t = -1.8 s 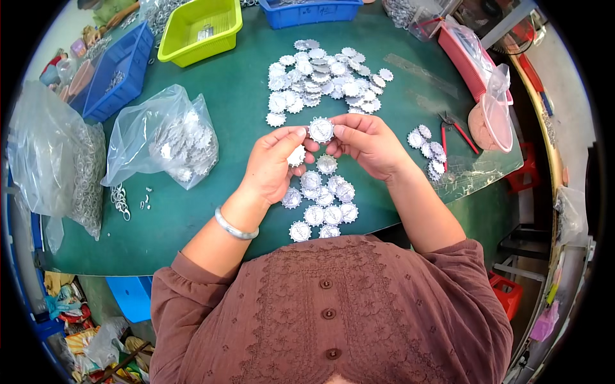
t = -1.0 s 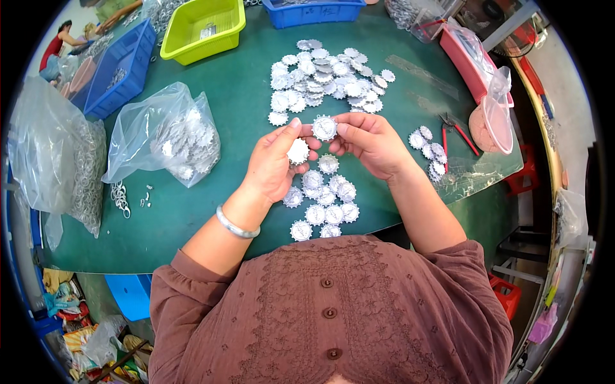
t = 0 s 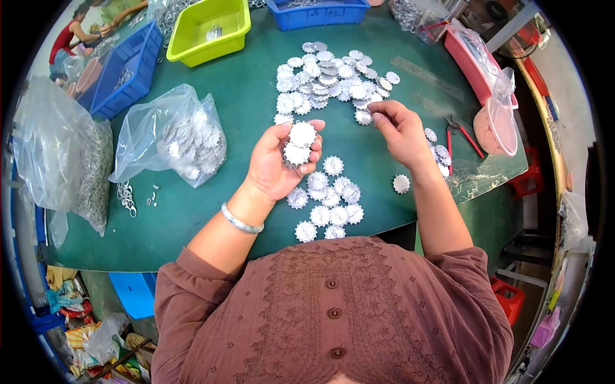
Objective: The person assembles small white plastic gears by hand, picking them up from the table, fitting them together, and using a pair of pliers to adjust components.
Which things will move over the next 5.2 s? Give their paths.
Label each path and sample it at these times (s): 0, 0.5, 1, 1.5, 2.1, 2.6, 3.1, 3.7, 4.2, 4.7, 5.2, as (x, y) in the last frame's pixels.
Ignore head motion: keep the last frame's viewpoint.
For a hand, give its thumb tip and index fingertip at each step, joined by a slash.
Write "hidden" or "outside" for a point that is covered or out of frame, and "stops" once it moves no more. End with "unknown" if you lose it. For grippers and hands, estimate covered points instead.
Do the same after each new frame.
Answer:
white plastic gear: (297, 154) (223, 163) hidden hidden hidden hidden hidden hidden hidden hidden hidden
white plastic gear: (303, 134) (226, 145) hidden hidden hidden hidden hidden hidden hidden hidden hidden
white plastic gear: hidden hidden (358, 85) (363, 107) (338, 127) (322, 134) stops
left hand: (287, 122)/(318, 124) (220, 122)/(241, 115) (149, 128)/(155, 123) (168, 141)/(165, 133) (319, 124)/(324, 120) (304, 126)/(312, 130) (303, 127)/(310, 131) unknown
right hand: (376, 116)/(370, 110) (368, 99)/(366, 86) (363, 81)/(362, 80) (375, 106)/(370, 98) (354, 130)/(355, 128) (341, 136)/(335, 139) (338, 137)/(332, 141) (336, 141)/(331, 143) (337, 141)/(330, 143) (336, 140)/(332, 145) (337, 139)/(336, 141)

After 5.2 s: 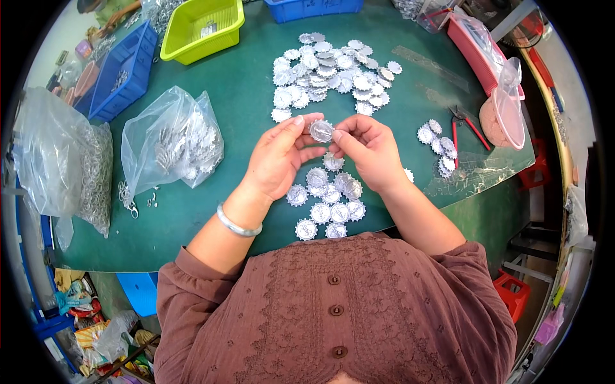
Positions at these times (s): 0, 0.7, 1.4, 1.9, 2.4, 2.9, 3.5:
white plastic gear: (322, 131) (312, 147) (309, 160) (308, 159) (310, 158) (310, 159) hidden
white plastic gear: hidden hidden (334, 132) (330, 128) (332, 127) (311, 144) (309, 156)
left hand: (299, 119)/(319, 118) (283, 112)/(321, 112) (318, 134)/(323, 133) (314, 132)/(321, 132) (313, 132)/(322, 129) (300, 124)/(323, 123) (314, 140)/(324, 126)
right hand: (336, 134)/(336, 135) (369, 100)/(368, 95) (344, 119)/(334, 119) (351, 122)/(337, 117) (347, 123)/(337, 115) (340, 125)/(331, 114) (365, 83)/(363, 82)

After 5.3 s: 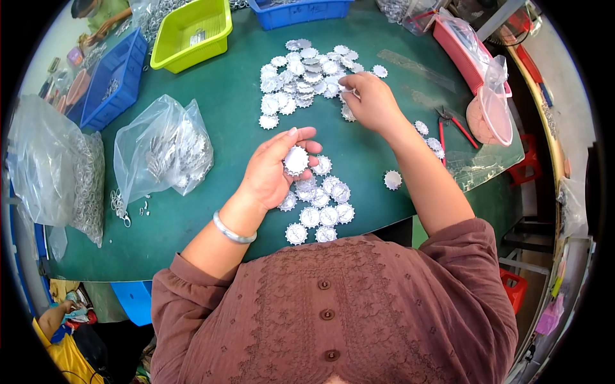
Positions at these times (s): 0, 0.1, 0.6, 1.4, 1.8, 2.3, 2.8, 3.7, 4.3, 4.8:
white plastic gear: hidden hidden (320, 106) (315, 133) (410, 121) hidden hidden hidden hidden hidden
white plastic gear: hidden hidden hidden hidden hidden hidden (345, 105) (312, 135) (421, 123) hidden
left hand: (289, 128)/(312, 136) (291, 130)/(312, 135) (294, 132)/(309, 135) (301, 137)/(311, 134) (294, 136)/(304, 136) stops
right hand: (345, 93)/(342, 81) (339, 93)/(336, 80) (341, 114)/(330, 107) (329, 135)/(325, 126) (416, 122)/(412, 116) (367, 100)/(376, 92) (350, 114)/(347, 96) (330, 138)/(315, 120) (424, 119)/(423, 119) (366, 120)/(364, 118)

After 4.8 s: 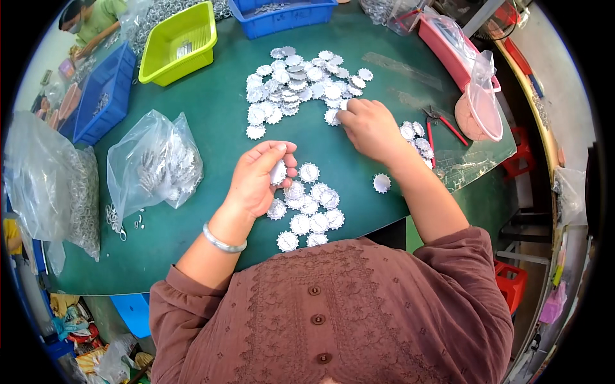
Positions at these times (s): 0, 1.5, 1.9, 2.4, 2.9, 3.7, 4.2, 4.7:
white plastic gear: (333, 116) (300, 142) (301, 143) (285, 166) (284, 171) stops
white plastic gear: hidden hidden hidden hidden (342, 108) (305, 143) stops

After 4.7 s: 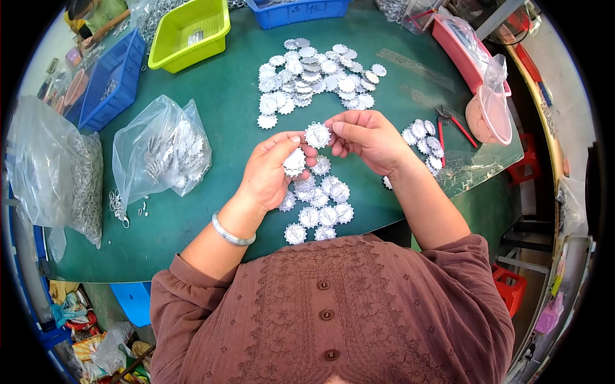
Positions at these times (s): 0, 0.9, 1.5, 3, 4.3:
white plastic gear: (317, 135) (293, 164) (292, 164) (292, 160) hidden
white plastic gear: hidden hidden (333, 107) (316, 132) (291, 164)
right hand: (336, 125)/(325, 127) (345, 91)/(353, 84) (344, 101)/(337, 101) (329, 130)/(320, 123) (346, 100)/(345, 96)

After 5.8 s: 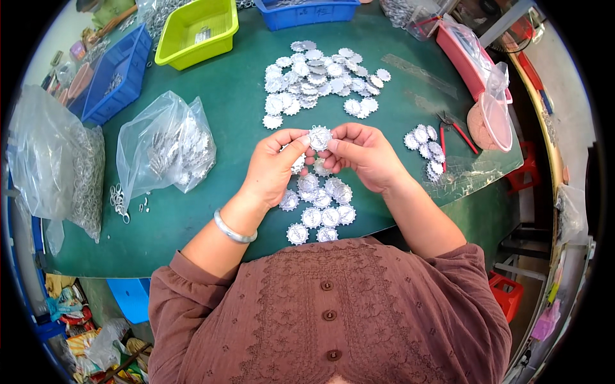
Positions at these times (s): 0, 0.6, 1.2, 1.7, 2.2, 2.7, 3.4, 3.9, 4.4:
white plastic gear: (320, 138) (309, 144) (313, 144) (320, 145) (322, 148) (323, 150) (324, 154) stops
red-handled pliers: (450, 132) (450, 132) (449, 134) (459, 126) (377, 149) (370, 147) (370, 149) stops
left hand: (306, 139)/(312, 137) (303, 140)/(307, 143) (306, 142)/(308, 143) (317, 147)/(318, 146) (320, 148)/(323, 150) unknown
right hand: (333, 141)/(328, 141) (436, 121)/(442, 113) (441, 144)/(453, 134) (462, 140)/(465, 128) (393, 169)/(396, 153) (388, 164)/(393, 154) (388, 167)/(392, 156) (388, 169)/(390, 161) (389, 169)/(389, 162)

